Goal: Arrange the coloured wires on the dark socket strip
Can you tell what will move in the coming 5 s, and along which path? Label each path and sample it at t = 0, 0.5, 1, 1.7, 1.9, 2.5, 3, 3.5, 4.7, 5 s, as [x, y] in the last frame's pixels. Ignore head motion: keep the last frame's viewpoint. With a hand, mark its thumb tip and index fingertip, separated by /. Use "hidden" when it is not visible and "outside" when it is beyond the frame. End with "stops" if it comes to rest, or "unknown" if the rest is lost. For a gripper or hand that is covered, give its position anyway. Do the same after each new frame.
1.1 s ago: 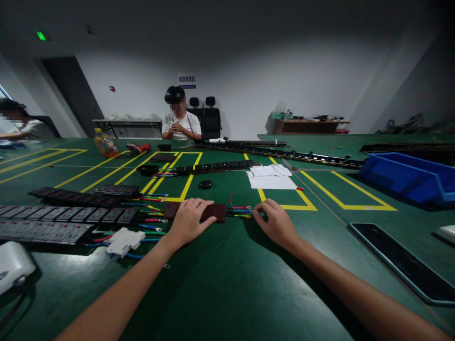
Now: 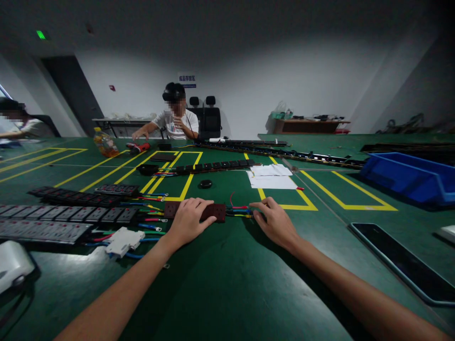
right hand: [255, 211]/[250, 205] [257, 210]/[255, 210] [255, 213]/[250, 206] [257, 215]/[251, 212] [258, 215]/[251, 211] [254, 213]/[252, 214] [254, 215]/[251, 203] [254, 213]/[254, 212] [250, 217]/[256, 220] [256, 207]/[259, 215]

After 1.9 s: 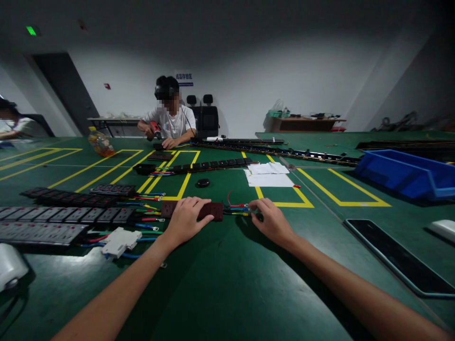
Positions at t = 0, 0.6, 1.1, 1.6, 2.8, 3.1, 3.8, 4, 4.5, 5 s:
right hand: [255, 213]/[248, 209] [251, 211]/[249, 212] [251, 213]/[248, 201] [252, 212]/[251, 210] [247, 215]/[253, 218] [253, 205]/[256, 213] [250, 212]/[251, 214] [251, 213]/[252, 213] [251, 214]/[250, 215] [251, 214]/[250, 216]

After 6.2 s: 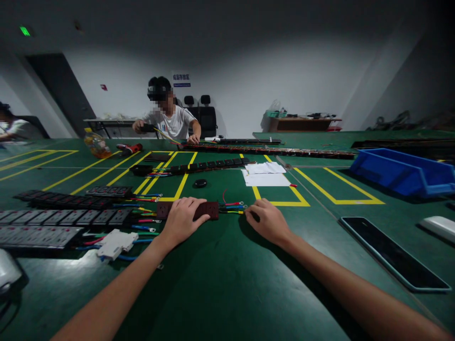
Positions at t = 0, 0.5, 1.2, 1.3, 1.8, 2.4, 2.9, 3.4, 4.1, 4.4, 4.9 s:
right hand: [248, 211]/[248, 217] [246, 212]/[245, 212] [246, 212]/[245, 211] [246, 212]/[245, 211] [247, 211]/[244, 208] [245, 212]/[243, 210] [243, 214]/[241, 206] [246, 210]/[246, 211] stops

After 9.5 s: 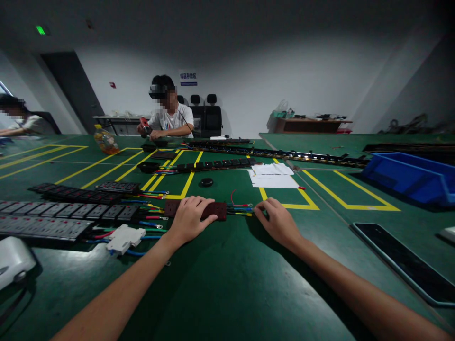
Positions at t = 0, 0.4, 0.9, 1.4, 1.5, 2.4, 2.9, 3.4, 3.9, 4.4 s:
right hand: [256, 209]/[256, 212] [253, 214]/[256, 220] [256, 205]/[255, 211] [256, 208]/[254, 210] [257, 206]/[254, 202] [252, 211]/[250, 210] [254, 208]/[256, 217] [255, 208]/[257, 218] [254, 214]/[251, 215] [253, 220]/[247, 199]

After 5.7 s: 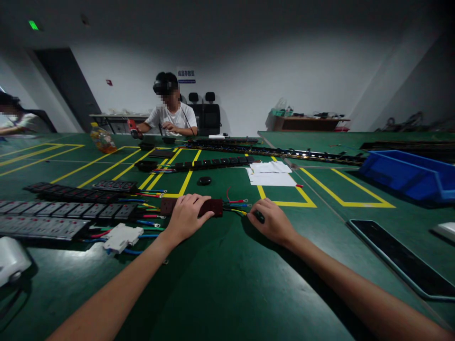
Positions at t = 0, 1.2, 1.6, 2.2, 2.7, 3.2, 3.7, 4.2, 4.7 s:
right hand: [250, 213]/[251, 218] [251, 211]/[246, 201] [250, 211]/[247, 202] [251, 211]/[249, 209] [247, 216]/[245, 206] [250, 212]/[247, 206] [252, 208]/[249, 209] [255, 204]/[253, 210] [255, 205]/[258, 215]

